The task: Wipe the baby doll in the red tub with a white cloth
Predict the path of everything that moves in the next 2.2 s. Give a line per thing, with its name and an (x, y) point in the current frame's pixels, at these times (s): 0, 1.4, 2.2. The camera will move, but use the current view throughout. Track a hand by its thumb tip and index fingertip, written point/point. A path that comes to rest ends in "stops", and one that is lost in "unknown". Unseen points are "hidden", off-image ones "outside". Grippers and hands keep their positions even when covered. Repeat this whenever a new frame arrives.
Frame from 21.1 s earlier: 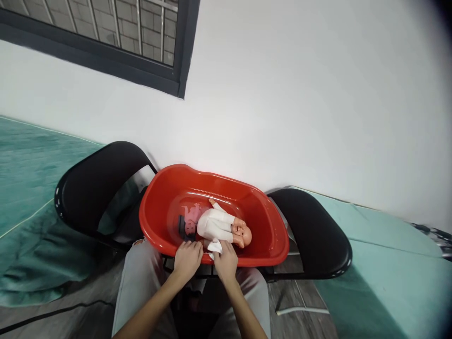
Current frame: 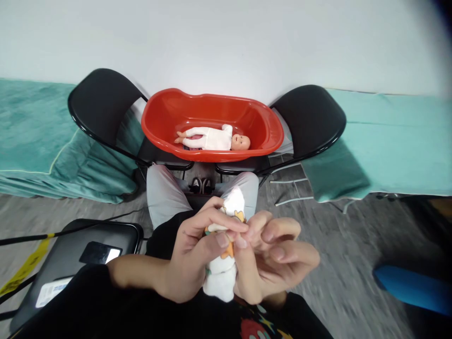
white cloth with cartoon print: (225, 245) (227, 230) (227, 226)
left hand: (230, 234)/(244, 233) (226, 243)/(229, 261) (254, 268)/(249, 260)

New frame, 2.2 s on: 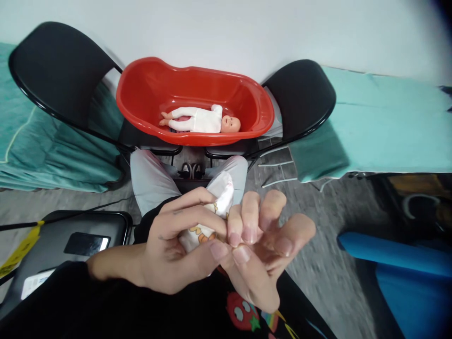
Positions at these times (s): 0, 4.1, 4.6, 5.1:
white cloth with cartoon print: (212, 212) hidden (188, 190) (187, 191)
right hand: (237, 236)/(278, 247) (236, 195)/(237, 192) (229, 177)/(224, 178) (208, 175)/(214, 163)

